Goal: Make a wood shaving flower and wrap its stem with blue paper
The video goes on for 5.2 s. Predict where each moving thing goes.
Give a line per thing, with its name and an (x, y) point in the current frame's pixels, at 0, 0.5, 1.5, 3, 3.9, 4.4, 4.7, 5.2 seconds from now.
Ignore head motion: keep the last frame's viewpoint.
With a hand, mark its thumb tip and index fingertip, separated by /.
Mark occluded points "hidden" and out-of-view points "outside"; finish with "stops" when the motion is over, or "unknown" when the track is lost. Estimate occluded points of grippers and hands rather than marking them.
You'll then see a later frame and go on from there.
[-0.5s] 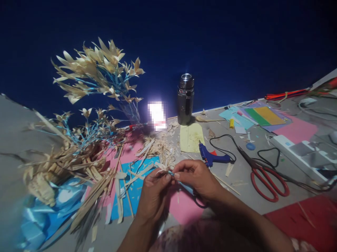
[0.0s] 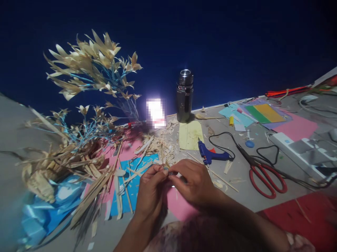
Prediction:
wood shaving flower with blue-wrapped stem: (166, 170) (170, 170) (170, 174) (170, 164) (183, 156) stops
blue hot glue gun: (209, 155) (209, 155) (209, 155) (206, 153) (209, 173) stops
left hand: (171, 170)/(163, 174) (176, 173)/(171, 169) (173, 172)/(166, 172) (176, 160)/(170, 164) (187, 158)/(182, 158) stops
right hand: (172, 175)/(169, 176) (175, 173)/(173, 174) (173, 177)/(170, 178) (219, 159)/(209, 153) (221, 182)/(203, 171) (218, 181)/(202, 174) stops

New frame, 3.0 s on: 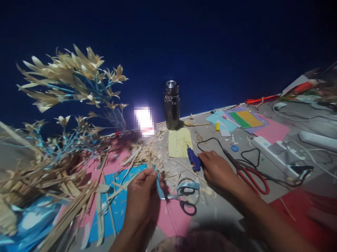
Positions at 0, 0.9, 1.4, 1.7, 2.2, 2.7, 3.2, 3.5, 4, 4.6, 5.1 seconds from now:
wood shaving flower with blue-wrapped stem: (157, 175) (171, 166) (170, 166) (170, 166) (170, 166) (171, 167) (170, 166) (170, 166) (169, 167) (180, 167) (187, 168)
blue hot glue gun: (195, 160) (195, 180) (193, 180) (194, 180) (193, 180) (195, 179) (194, 176) (194, 176) (199, 174) (193, 167) hidden
left hand: (162, 171)/(157, 175) (175, 167)/(170, 168) (174, 167)/(172, 169) (175, 168)/(173, 168) (174, 167)/(172, 169) (174, 168)/(171, 169) (175, 169)/(172, 170) (174, 168)/(171, 169) (172, 168)/(169, 169) (185, 171)/(180, 172) (191, 174)/(187, 177)
right hand: (207, 166)/(198, 160) (206, 190)/(191, 180) (203, 190)/(190, 183) (205, 190)/(191, 184) (204, 190)/(191, 184) (205, 187)/(193, 184) (204, 184)/(195, 184) (205, 186)/(196, 184) (205, 181)/(197, 178) (187, 162)/(186, 164) (189, 164)/(183, 161)

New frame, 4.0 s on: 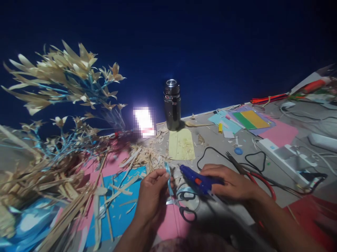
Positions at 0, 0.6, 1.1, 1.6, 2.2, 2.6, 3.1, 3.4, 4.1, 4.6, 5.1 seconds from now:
wood shaving flower with blue-wrapped stem: (168, 172) (179, 173) (186, 174) (189, 172) (190, 172) (191, 175) (181, 169) (183, 171) (190, 177) (167, 173) (163, 171)
blue hot glue gun: (199, 181) (192, 172) hidden hidden hidden hidden hidden hidden (197, 171) stops
left hand: (171, 173)/(168, 173) (184, 178)/(179, 178) (191, 182)/(186, 183) (191, 179)/(187, 178) (189, 176)/(188, 180) (194, 180)/(191, 180) (171, 175)/(177, 181) (180, 181)/(186, 184) (192, 185)/(188, 184) (174, 170)/(169, 171) (168, 171)/(165, 174)
right hand: (206, 190)/(198, 184) (187, 167)/(186, 169) (189, 172)/(183, 166) (190, 170)/(188, 167) (192, 172)/(189, 164) (195, 178)/(190, 171) (187, 180)/(188, 167) (184, 181)/(190, 152) (191, 176)/(190, 156) (175, 191)/(177, 188) (172, 186)/(173, 193)

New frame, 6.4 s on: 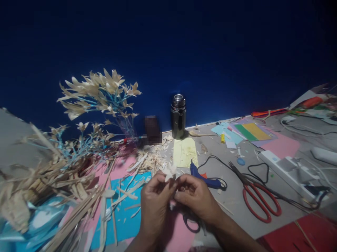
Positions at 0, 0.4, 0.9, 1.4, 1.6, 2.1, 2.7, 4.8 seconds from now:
wood shaving flower with blue-wrapped stem: (171, 176) (173, 178) (169, 180) (168, 185) (167, 182) (162, 179) (162, 177) hidden
left hand: (177, 181)/(169, 188) (179, 182)/(174, 187) (173, 182)/(166, 187) (170, 179)/(164, 182) (166, 178)/(164, 183) (166, 183)/(162, 180) (167, 179)/(166, 182) unknown
right hand: (173, 196)/(175, 190) (174, 192)/(176, 196) (168, 199)/(171, 192) (171, 195)/(174, 194) (171, 196)/(174, 194) (163, 196)/(171, 194) (164, 190)/(166, 196) (163, 141)/(156, 135)

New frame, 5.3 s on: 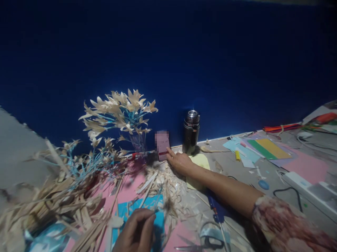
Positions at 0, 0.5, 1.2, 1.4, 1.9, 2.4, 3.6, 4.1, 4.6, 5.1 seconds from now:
wood shaving flower with blue-wrapped stem: hidden (161, 204) (187, 194) (189, 190) (196, 192) (198, 193) (198, 195) stops
blue hot glue gun: (216, 206) (216, 206) (229, 201) (240, 200) (234, 214) (235, 215) (231, 214) (232, 215) (234, 216) (225, 201)
right hand: (172, 162)/(168, 158) (210, 186)/(207, 187) (234, 209)/(226, 198) (245, 212)/(232, 201) (239, 225)/(230, 231) (243, 232)/(233, 231) (239, 234)/(234, 231) (240, 235)/(236, 232) (244, 230)/(238, 231) (230, 210)/(223, 196)

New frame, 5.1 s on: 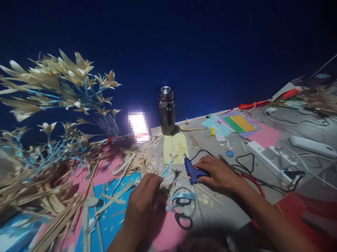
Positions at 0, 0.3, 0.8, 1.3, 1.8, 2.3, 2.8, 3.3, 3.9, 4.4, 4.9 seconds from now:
wood shaving flower with blue-wrapped stem: (166, 171) (173, 173) (181, 177) (187, 183) (187, 185) (182, 178) (180, 180) (183, 185) (182, 185) (178, 178) (176, 178)
left hand: (156, 187)/(165, 185) (161, 190)/(171, 188) (171, 194)/(180, 196) (181, 192)/(175, 199) (184, 199)/(180, 206) (167, 189)/(172, 198) (167, 192)/(174, 195) (179, 194)/(175, 205) (177, 196)/(171, 204) (166, 194)/(170, 204) (163, 196)/(169, 198)
right hand: (197, 178)/(193, 168) (196, 164)/(194, 169) (184, 175)/(187, 174) (193, 185)/(189, 179) (191, 183)/(183, 173) (188, 182)/(190, 195) (178, 192)/(179, 178) (182, 185)/(183, 183) (183, 192)/(182, 184) (186, 178)/(187, 194) (176, 187)/(182, 194)

